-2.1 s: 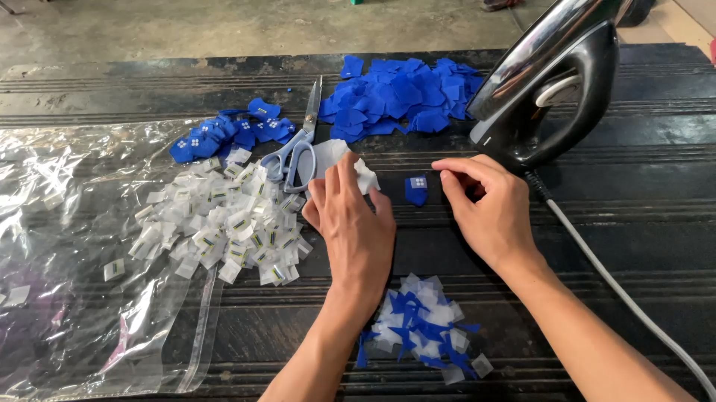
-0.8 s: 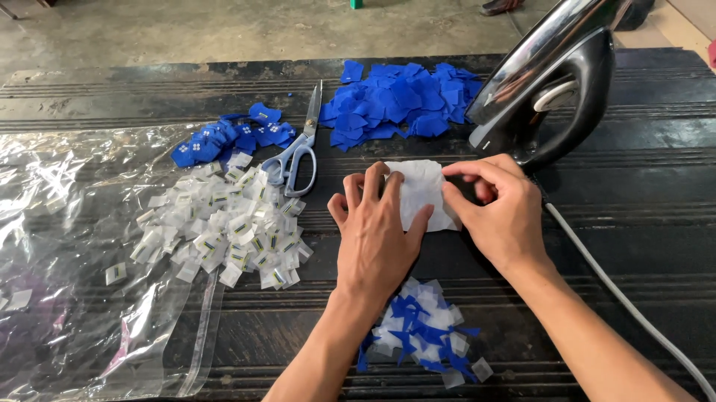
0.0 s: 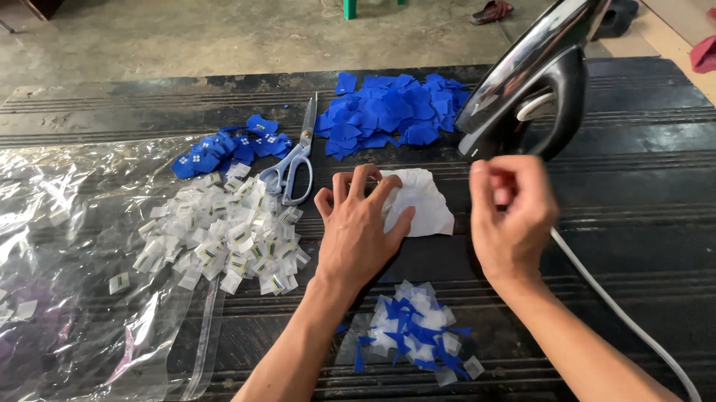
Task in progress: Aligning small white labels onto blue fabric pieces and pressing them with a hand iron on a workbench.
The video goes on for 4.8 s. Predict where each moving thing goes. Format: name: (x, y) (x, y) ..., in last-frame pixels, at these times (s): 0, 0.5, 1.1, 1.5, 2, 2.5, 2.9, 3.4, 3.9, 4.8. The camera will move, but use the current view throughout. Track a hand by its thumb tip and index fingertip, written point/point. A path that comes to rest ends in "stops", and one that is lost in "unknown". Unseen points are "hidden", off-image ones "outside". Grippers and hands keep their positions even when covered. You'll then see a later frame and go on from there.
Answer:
black and chrome hand iron: (528, 94) (531, 91) (522, 107) (524, 179) (532, 204) (523, 207) (519, 206) (523, 207) (534, 132) (553, 96)
left hand: (410, 215)/(396, 191) (411, 210)/(399, 189) (419, 220)/(400, 191) (423, 225)/(400, 189) stops
right hand: (481, 166)/(488, 170) (542, 125)/(569, 133) (544, 94)/(561, 101) (495, 117)/(542, 147) (476, 163)/(547, 176) (467, 170)/(532, 180) (466, 169)/(531, 180) (468, 170)/(529, 180) (546, 65)/(568, 94) (622, 81)/(594, 110)

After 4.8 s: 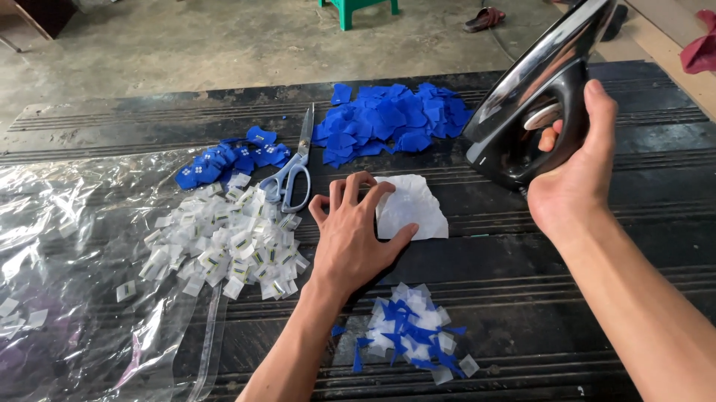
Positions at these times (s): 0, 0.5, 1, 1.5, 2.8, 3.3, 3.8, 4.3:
white pressing paper sheet: (409, 208) (407, 208) (398, 196) (391, 183) (341, 179) (334, 180) stops
small blue fabric piece: hidden hidden hidden (402, 209) (405, 206) (410, 203) (414, 199) (410, 205)
left hand: (416, 227)/(392, 193) (430, 240)/(405, 190) (397, 210)/(397, 207) (380, 191)/(378, 185) (376, 194)/(360, 174) (403, 213)/(398, 204) (409, 207)/(407, 203) (403, 204)/(404, 202)
right hand: (596, 87)/(574, 115) (499, 165)/(508, 170) (445, 193)/(444, 190) (420, 211)/(412, 206) (407, 207)/(410, 187) (408, 210)/(407, 191) (413, 206)/(414, 186) (414, 204)/(415, 184)

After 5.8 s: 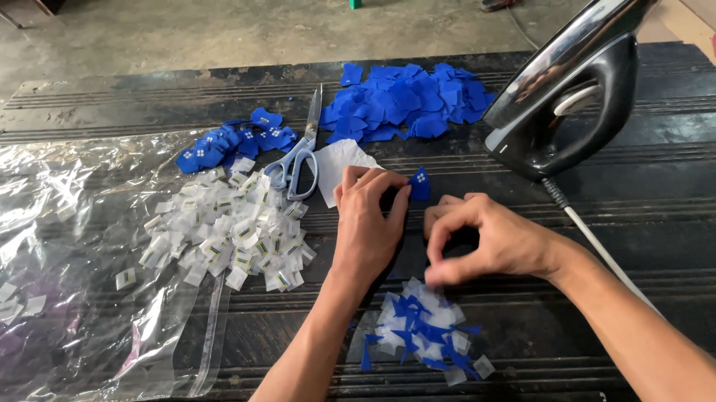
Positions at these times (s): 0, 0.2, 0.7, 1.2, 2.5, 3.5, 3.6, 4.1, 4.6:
small blue fabric piece: (420, 185) (416, 182) (313, 126) hidden hidden hidden hidden hidden hidden
small translucent white label: hidden (427, 232) (425, 227) (425, 225) (447, 267) stops
small blue fabric piece: hidden hidden hidden hidden (424, 128) (424, 125) (424, 125) (417, 162) (417, 184)
left hand: (408, 190)/(409, 190) (407, 188)/(406, 187) (305, 136)/(308, 132) (261, 127)/(243, 124) (392, 179)/(396, 175) (389, 179)/(393, 176) (389, 179)/(393, 176) (390, 181)/(393, 180) (382, 182)/(390, 165)
right hand: (426, 285)/(435, 274) (439, 205)/(432, 220) (450, 202)/(438, 211) (435, 212)/(426, 219) (422, 140)/(426, 127) (423, 137)/(423, 131) (423, 139)/(425, 135) (422, 170)/(424, 165) (426, 182)/(426, 173)

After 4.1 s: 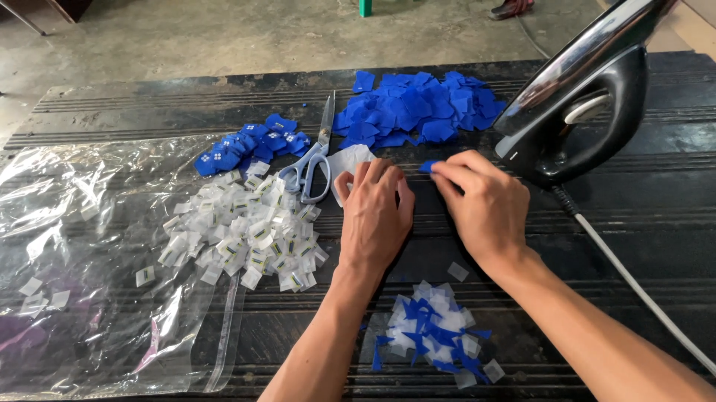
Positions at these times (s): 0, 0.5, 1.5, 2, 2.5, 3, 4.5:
small blue fabric piece: (428, 168) (429, 189) (431, 193) stops
small translucent white label: hidden hidden hidden hidden (274, 180) hidden (440, 184)
left hand: (402, 185)/(404, 185) (394, 187)/(402, 170) (359, 187)/(365, 171) (284, 197)/(273, 185) (286, 204)/(273, 182) (406, 173)/(414, 168) (435, 187)/(426, 160)
right hand: (434, 175)/(435, 170) (438, 187)/(437, 178) (436, 193)/(439, 180) (440, 192)/(437, 184) (441, 191)/(438, 184) (447, 180)/(442, 174) (445, 186)/(444, 175)

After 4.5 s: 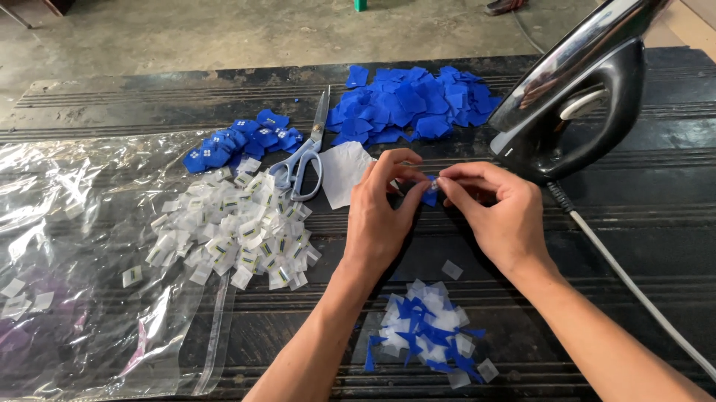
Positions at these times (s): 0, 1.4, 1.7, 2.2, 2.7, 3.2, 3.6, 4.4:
left hand: (429, 185)/(420, 158) (416, 195)/(414, 191) (427, 203)/(412, 193) (427, 204)/(414, 185) (427, 205)/(419, 195) (426, 204)/(417, 196) (426, 204)/(419, 197) (375, 190)/(374, 159)

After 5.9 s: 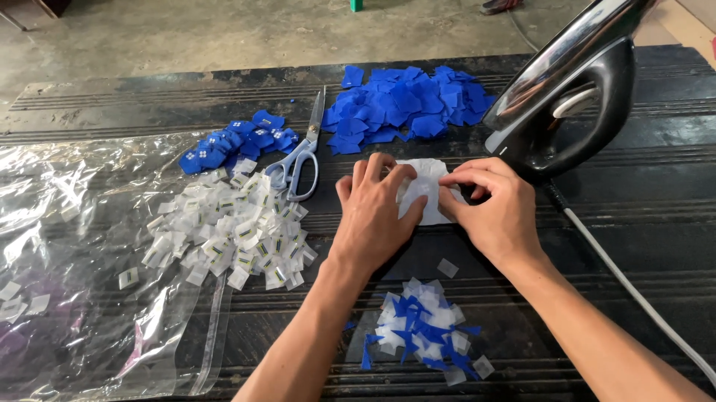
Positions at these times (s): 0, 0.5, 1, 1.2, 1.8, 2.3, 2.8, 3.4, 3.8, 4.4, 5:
black and chrome hand iron: (563, 95) (563, 95) (565, 88) (565, 80) (528, 145) (530, 190) (526, 195) (535, 195) (534, 198) (535, 196) (583, 92)
left hand: (422, 203)/(411, 180) (420, 208)/(411, 183) (427, 207)/(413, 178) (427, 209)/(413, 178) (428, 211)/(412, 179) (430, 216)/(407, 176) stops
right hand: (437, 191)/(444, 180) (520, 157)/(539, 168) (585, 123)/(594, 133) (593, 105)/(598, 118) (551, 121)/(563, 117) (550, 154)/(528, 138) (546, 158)/(520, 145) (559, 155)/(527, 144) (564, 160)/(526, 149) (565, 160)/(530, 146) (610, 97)/(633, 88)

